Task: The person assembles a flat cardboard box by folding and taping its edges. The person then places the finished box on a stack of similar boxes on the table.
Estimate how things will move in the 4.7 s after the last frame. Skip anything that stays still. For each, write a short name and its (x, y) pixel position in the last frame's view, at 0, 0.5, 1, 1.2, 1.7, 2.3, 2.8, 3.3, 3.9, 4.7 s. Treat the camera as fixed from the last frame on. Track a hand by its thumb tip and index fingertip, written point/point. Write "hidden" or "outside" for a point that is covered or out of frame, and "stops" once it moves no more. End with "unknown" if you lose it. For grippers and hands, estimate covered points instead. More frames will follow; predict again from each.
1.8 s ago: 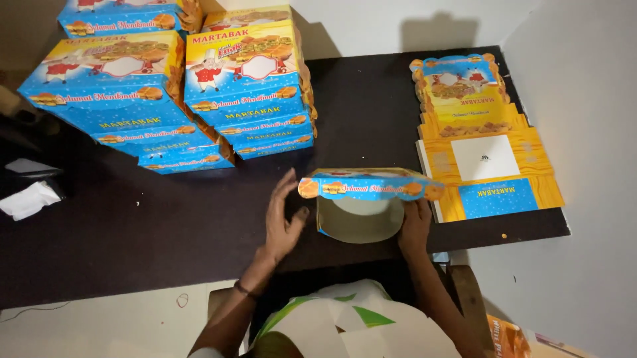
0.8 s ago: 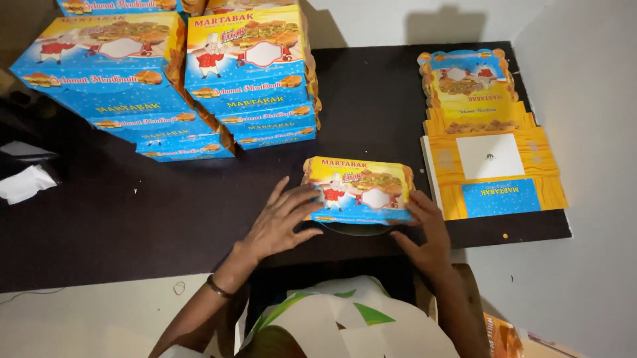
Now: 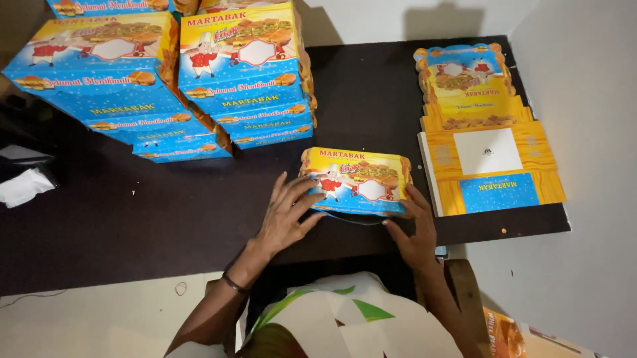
yellow and blue martabak box: (356, 184) (359, 174) (354, 168) (354, 167) (354, 164) (352, 162) (353, 162) (353, 161) (354, 164) (361, 162)
left hand: (324, 213)/(324, 196) (326, 205)/(326, 188) (324, 198)/(326, 183) (328, 197)/(328, 181) (330, 186)/(328, 176) (321, 191)/(324, 177) (323, 193)/(324, 177) (321, 198)/(322, 179) (326, 203)/(323, 181) (315, 189)/(322, 172)
right hand: (384, 221)/(401, 200) (383, 212)/(392, 195) (380, 204)/(394, 187) (381, 198)/(400, 183) (382, 192)/(398, 175) (380, 189)/(398, 170) (379, 188)/(411, 165) (377, 188)/(409, 165) (387, 186)/(397, 169) (394, 189)/(401, 169)

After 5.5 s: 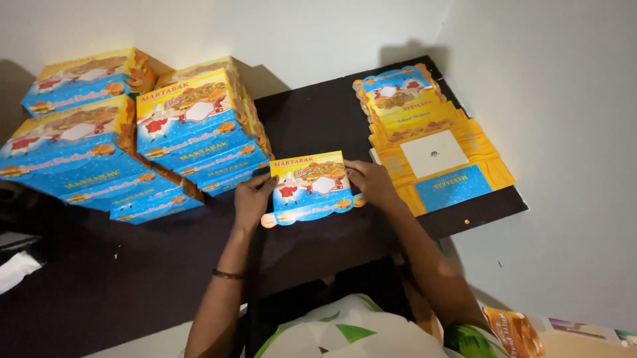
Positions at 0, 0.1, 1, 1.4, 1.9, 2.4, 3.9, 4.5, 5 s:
left hand: (282, 179)/(278, 173) (278, 180)/(275, 174) (291, 210)/(287, 188) (284, 219)/(294, 201) (284, 223)/(293, 196) (285, 216)/(292, 200) (277, 222)/(278, 219) (278, 218)/(277, 216) (281, 227)/(281, 211)
right hand: (348, 172)/(342, 163) (349, 173)/(343, 165) (358, 200)/(346, 178) (334, 216)/(332, 197) (341, 214)/(337, 187) (343, 216)/(339, 194) (347, 207)/(345, 203) (345, 213)/(348, 206) (342, 207)/(335, 204)

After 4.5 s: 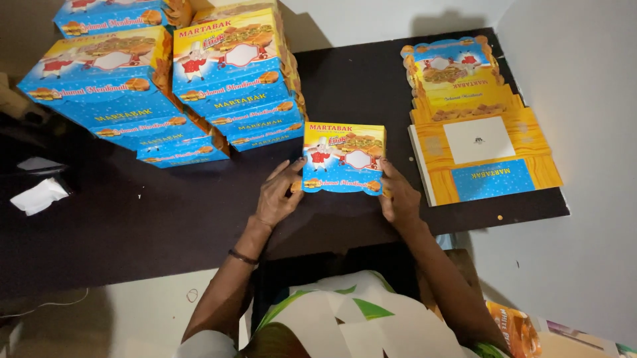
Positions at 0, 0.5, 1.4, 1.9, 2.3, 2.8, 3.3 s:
left hand: (303, 183)/(303, 180) (306, 192)/(308, 176) (299, 186)/(304, 167) (296, 183)/(301, 168) (334, 188)/(340, 159) (343, 197)/(349, 163) (326, 195)/(347, 164)
right hand: (376, 188)/(380, 182) (372, 181)/(366, 177) (373, 186)/(367, 177) (375, 186)/(382, 171) (378, 185)/(390, 174) (374, 195)/(395, 167) (376, 184)/(384, 164)

